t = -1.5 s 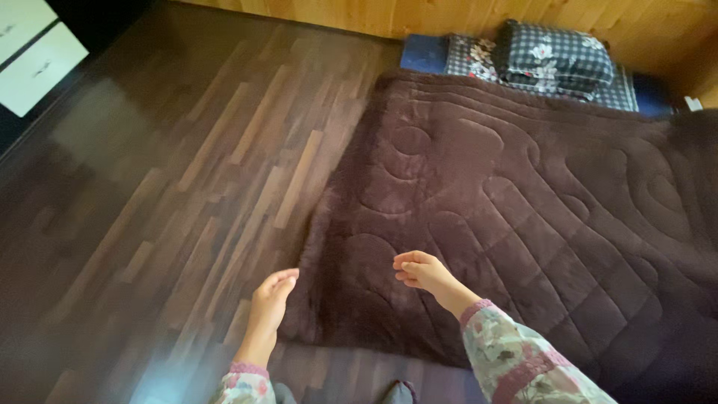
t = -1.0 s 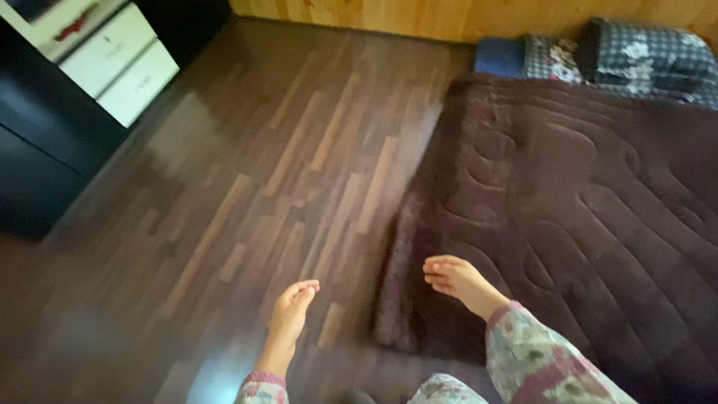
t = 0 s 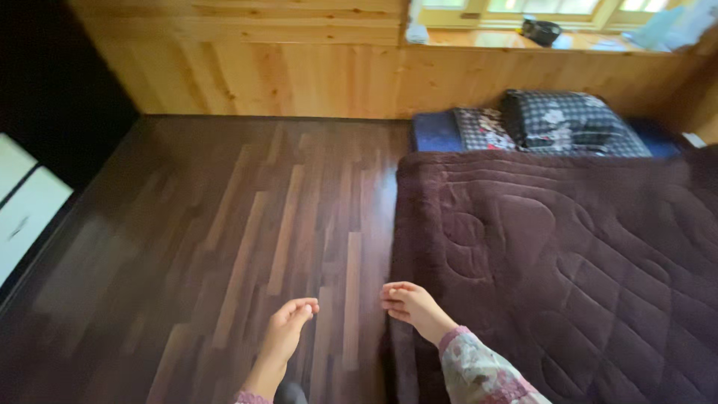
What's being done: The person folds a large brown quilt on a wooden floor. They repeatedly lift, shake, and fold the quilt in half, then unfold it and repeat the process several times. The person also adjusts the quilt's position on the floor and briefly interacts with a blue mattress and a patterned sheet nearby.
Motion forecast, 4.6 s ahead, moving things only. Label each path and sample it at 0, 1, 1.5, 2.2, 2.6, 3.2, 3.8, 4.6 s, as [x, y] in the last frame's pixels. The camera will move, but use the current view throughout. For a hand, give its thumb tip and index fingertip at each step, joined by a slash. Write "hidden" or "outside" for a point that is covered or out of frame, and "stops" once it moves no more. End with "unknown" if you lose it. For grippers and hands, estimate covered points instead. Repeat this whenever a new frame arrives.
large brown quilt: [595, 281] [595, 281] [595, 281] [595, 281] [595, 281] [595, 281] [595, 281] [490, 208]
left hand: [307, 309]/[315, 303] [343, 144]/[349, 147] [365, 97]/[370, 101] [447, 36]/[452, 41] [498, 16]/[501, 21] [503, 56]/[505, 62] [460, 135]/[460, 137] [451, 165]/[450, 168]
right hand: [393, 290]/[385, 290] [452, 183]/[447, 183] [448, 139]/[444, 141] [506, 79]/[502, 82] [545, 16]/[541, 20] [538, 73]/[534, 76] [466, 159]/[463, 163] [450, 189]/[459, 194]

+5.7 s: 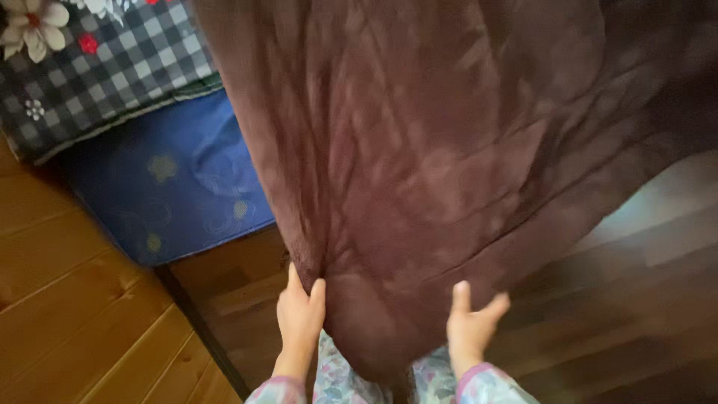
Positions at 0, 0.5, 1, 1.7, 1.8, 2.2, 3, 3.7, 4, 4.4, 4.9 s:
large brown quilt: [449, 123] outside stops
left hand: [316, 277]/[298, 258] [208, 281]/[207, 263] unknown
right hand: [457, 286]/[491, 288] [544, 230]/[539, 210] unknown

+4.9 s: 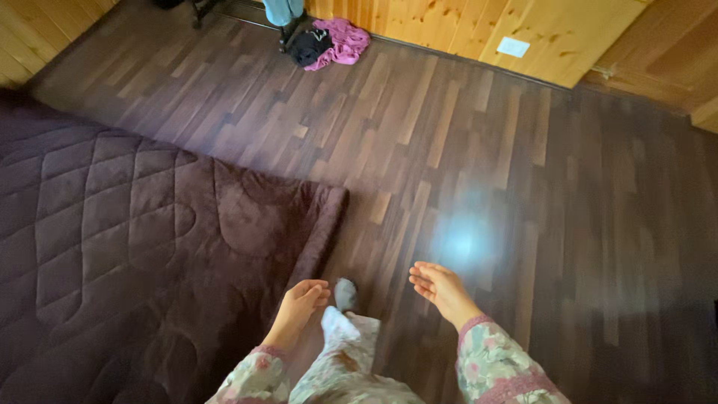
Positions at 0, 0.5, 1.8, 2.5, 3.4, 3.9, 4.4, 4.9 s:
large brown quilt: [118, 252] [118, 252] [118, 252] [118, 252] [118, 252] [118, 252] [88, 228] [66, 236]
left hand: [318, 288]/[326, 285] [367, 190]/[373, 191] [241, 140]/[242, 138] [204, 106]/[200, 109] [225, 168]/[226, 174] [217, 223]/[220, 225] [177, 245]/[193, 250] [204, 237]/[226, 247]
right hand: [424, 268]/[416, 266] [455, 170]/[448, 172] [282, 38]/[282, 47] [148, 42]/[155, 54] [119, 121]/[125, 130] [104, 199]/[106, 206] [45, 200]/[51, 209] [84, 185]/[89, 184]

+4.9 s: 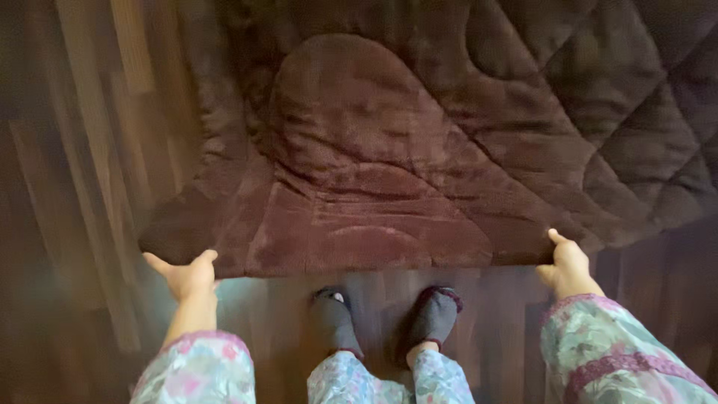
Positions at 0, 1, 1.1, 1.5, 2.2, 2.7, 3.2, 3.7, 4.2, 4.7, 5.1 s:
large brown quilt: [449, 107] [461, 70] [477, 73] [480, 69] [451, 23] [462, 49] [462, 20] [413, 42] [418, 57] outside outside
left hand: [211, 253]/[148, 257] [268, 131]/[243, 136] [263, 132]/[240, 138] [197, 106]/[172, 119] [59, 8]/[69, 19] [149, 184]/[151, 185] [99, 56]/[96, 45] [50, 208]/[26, 211] [142, 170]/[116, 161] [148, 255]/[123, 248] [142, 219]/[135, 205]
right hand: [554, 227]/[553, 231] [556, 164]/[553, 181] [565, 173]/[554, 195] [566, 159]/[557, 190] [608, 54]/[599, 57] [552, 163]/[550, 161] [587, 113]/[589, 108] [617, 128]/[610, 118] [491, 143]/[490, 143] [481, 176]/[476, 179] [421, 177]/[422, 167]

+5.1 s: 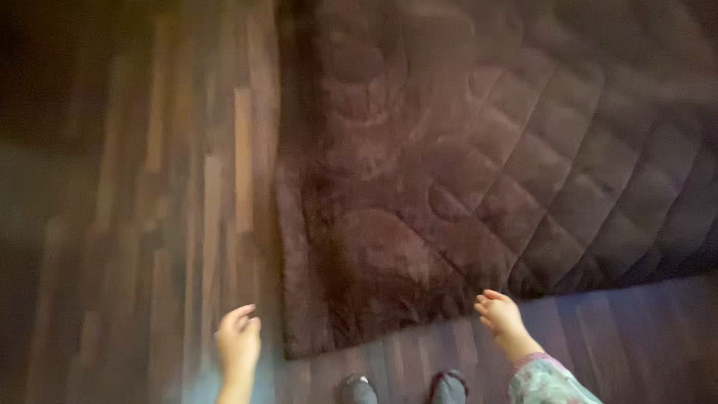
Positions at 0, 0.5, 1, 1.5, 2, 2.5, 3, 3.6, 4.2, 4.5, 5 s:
large brown quilt: [494, 135] [494, 135] [494, 135] [494, 135] [494, 135] [494, 135] [494, 135] [494, 135] [494, 135] [494, 135] [667, 86]
left hand: [255, 320]/[250, 307] [410, 275]/[413, 266] [586, 353]/[586, 345] outside outside outside outside outside outside outside outside
right hand: [482, 293]/[481, 283] [476, 311]/[464, 294] outside outside outside outside outside outside outside outside outside

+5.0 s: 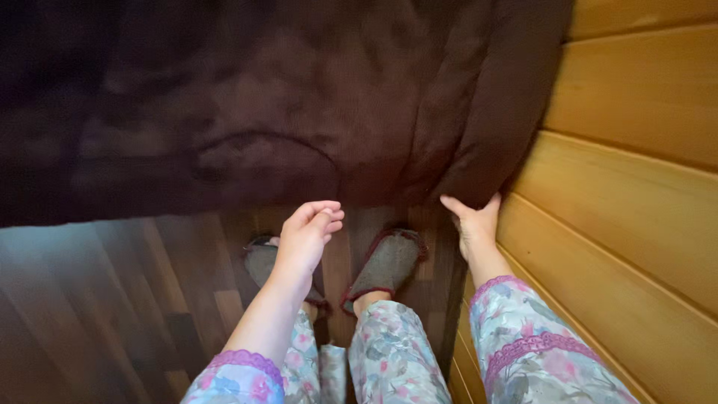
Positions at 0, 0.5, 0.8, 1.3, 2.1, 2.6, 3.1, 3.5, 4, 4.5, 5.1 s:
large brown quilt: [258, 95] [239, 63] [234, 84] [233, 69] [236, 66] [247, 63] [251, 44] [269, 59] [246, 52] [204, 13] [204, 13]
left hand: [324, 213]/[335, 207] [366, 236]/[357, 215] [389, 217]/[358, 188] [508, 241]/[487, 188] [523, 234]/[505, 203] [379, 230]/[359, 209] [323, 166]/[343, 157] [512, 261]/[529, 207] [554, 228]/[544, 185] [484, 246]/[481, 221] [358, 205]/[358, 199]
right hand: [445, 201]/[474, 184] [438, 211]/[485, 190] [386, 221]/[404, 193] [491, 136]/[472, 141] [505, 128]/[475, 150] [516, 84]/[496, 101] [524, 51]/[512, 55] [552, 36]/[552, 41] outside [486, 82]/[515, 39] [464, 200]/[456, 187]

